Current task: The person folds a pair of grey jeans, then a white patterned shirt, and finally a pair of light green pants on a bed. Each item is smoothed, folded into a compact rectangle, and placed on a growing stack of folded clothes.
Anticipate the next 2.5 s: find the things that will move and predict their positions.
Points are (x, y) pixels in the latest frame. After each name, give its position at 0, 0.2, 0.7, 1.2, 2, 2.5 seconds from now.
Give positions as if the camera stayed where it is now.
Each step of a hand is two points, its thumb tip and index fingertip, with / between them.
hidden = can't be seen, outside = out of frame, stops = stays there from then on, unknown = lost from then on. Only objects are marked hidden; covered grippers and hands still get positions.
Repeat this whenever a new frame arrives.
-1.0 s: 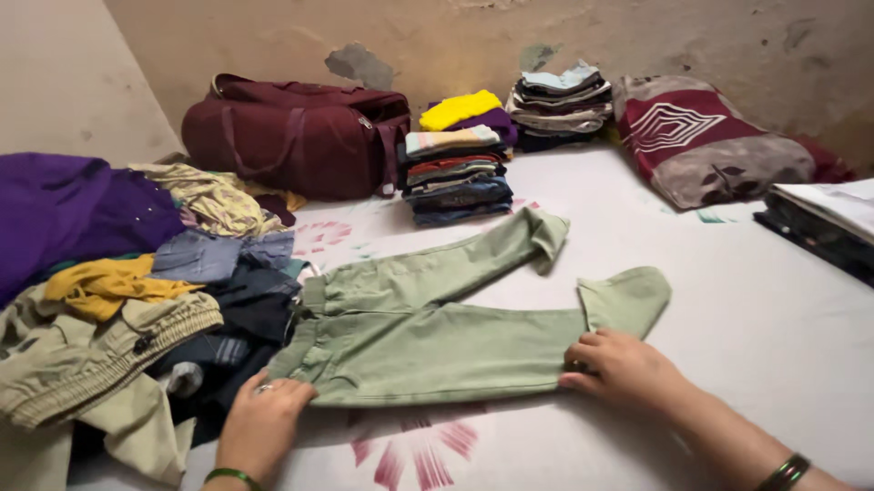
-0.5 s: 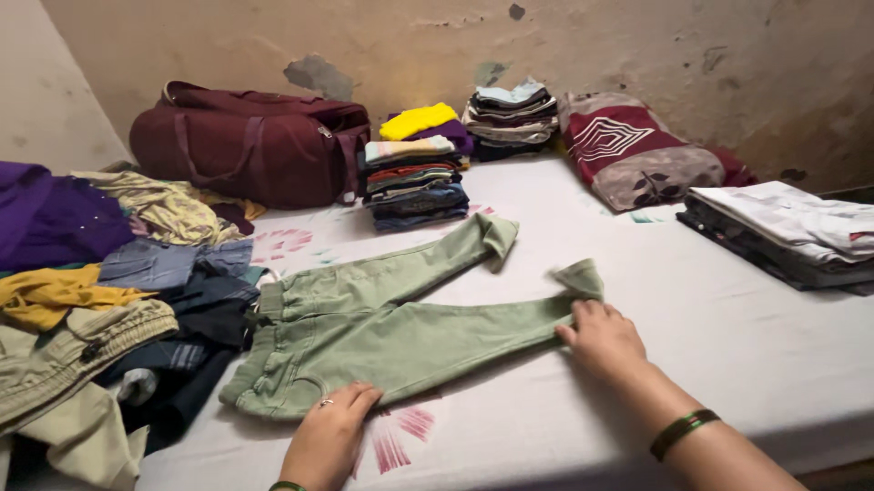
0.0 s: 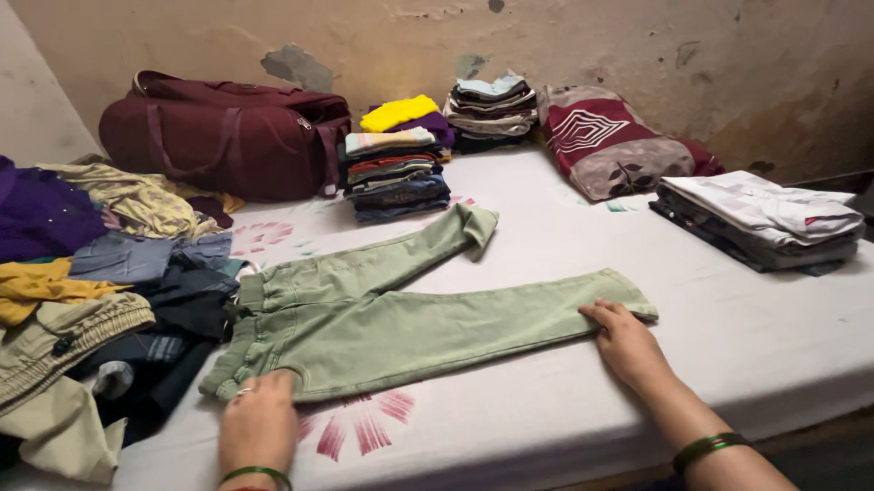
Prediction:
light green pants: (382, 322) (383, 323) (397, 356) (403, 363) (414, 373) (419, 355)
left hand: (289, 407)/(294, 387) (290, 404)/(298, 376) (300, 442)/(309, 403) (327, 461)/(298, 430) (411, 429)/(384, 409) (425, 324)/(416, 308)
right hand: (602, 332)/(585, 306) (600, 325)/(591, 307) (659, 362)/(650, 335) (711, 367)/(693, 331) (615, 362)/(636, 324) (574, 325)/(586, 301)

